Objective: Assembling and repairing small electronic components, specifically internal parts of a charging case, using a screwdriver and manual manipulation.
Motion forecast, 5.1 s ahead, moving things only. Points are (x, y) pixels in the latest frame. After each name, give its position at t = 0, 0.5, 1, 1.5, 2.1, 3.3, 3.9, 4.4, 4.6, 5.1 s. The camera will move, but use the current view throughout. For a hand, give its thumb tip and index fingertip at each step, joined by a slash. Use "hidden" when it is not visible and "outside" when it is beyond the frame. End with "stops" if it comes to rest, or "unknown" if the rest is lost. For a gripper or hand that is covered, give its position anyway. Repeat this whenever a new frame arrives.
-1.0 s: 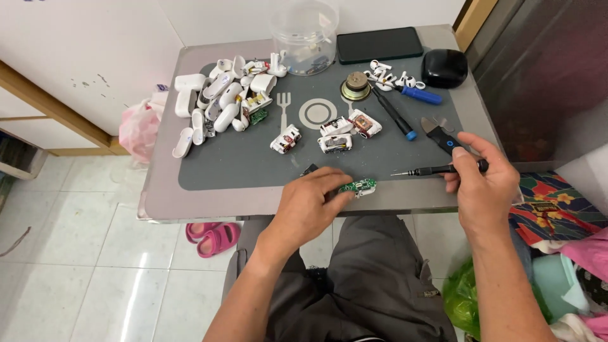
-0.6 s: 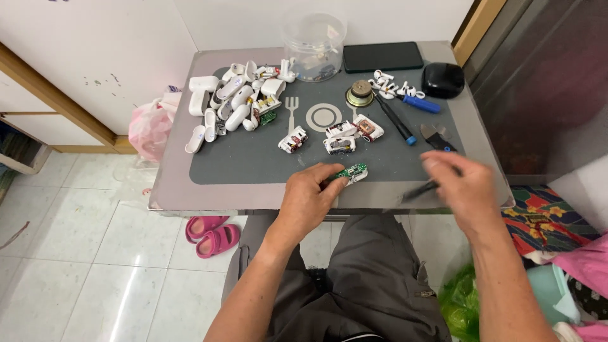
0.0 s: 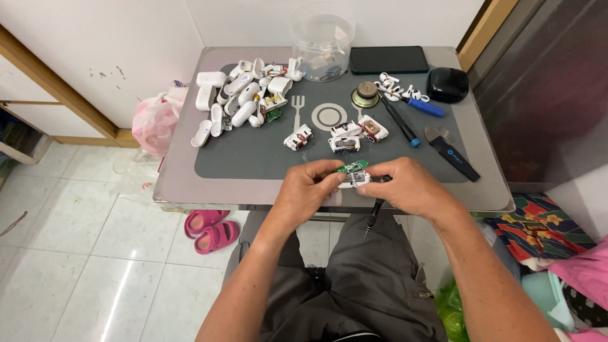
black precision screwdriver: (377, 205) (376, 206) (383, 194) (406, 202) (409, 202) (404, 208) (406, 214) (396, 209) (418, 182) (454, 154)
small green circuit board: (352, 166) (368, 218) (370, 187) hidden hidden (310, 192) hidden hidden hidden hidden
white charging case inner frame: (354, 180) (357, 177) (381, 154) (402, 170) (406, 170) (390, 189) (395, 192) (383, 191) (289, 114) hidden
left hand: (343, 178)/(343, 166) (363, 193)/(360, 176) (345, 176)/(345, 177) (388, 178)/(398, 162) (390, 176)/(392, 169) (313, 194)/(312, 184) (303, 132)/(300, 113) (374, 193)/(378, 181) (289, 123)/(283, 111) (329, 181)/(321, 186)
right hand: (361, 195)/(359, 176) (359, 189)/(358, 173) (383, 166)/(391, 160) (405, 179)/(404, 161) (408, 182)/(408, 161) (397, 185)/(398, 193) (402, 185)/(411, 203) (401, 181)/(398, 185) (422, 161)/(419, 157) (472, 150)/(461, 145)

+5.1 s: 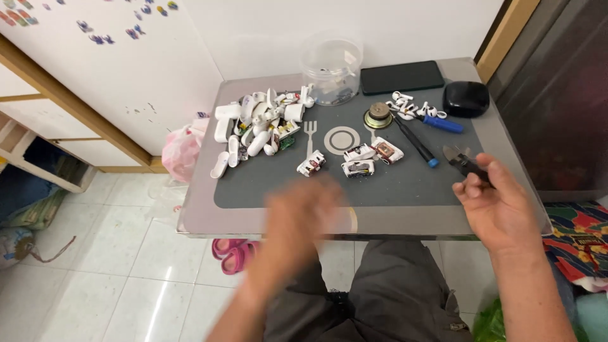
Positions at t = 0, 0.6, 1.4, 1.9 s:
black precision screwdriver: (472, 169) (477, 162) (446, 186) (448, 180)
white case insert with red circuit board: (311, 163) (311, 163) (355, 204) (372, 193)
left hand: (336, 208)/(328, 213) (335, 203)/(337, 197) (351, 212)/(361, 200) (353, 200)/(341, 198)
right hand: (492, 164)/(479, 159) (496, 177)/(490, 168) (435, 196)/(432, 159) (441, 177)/(451, 134)

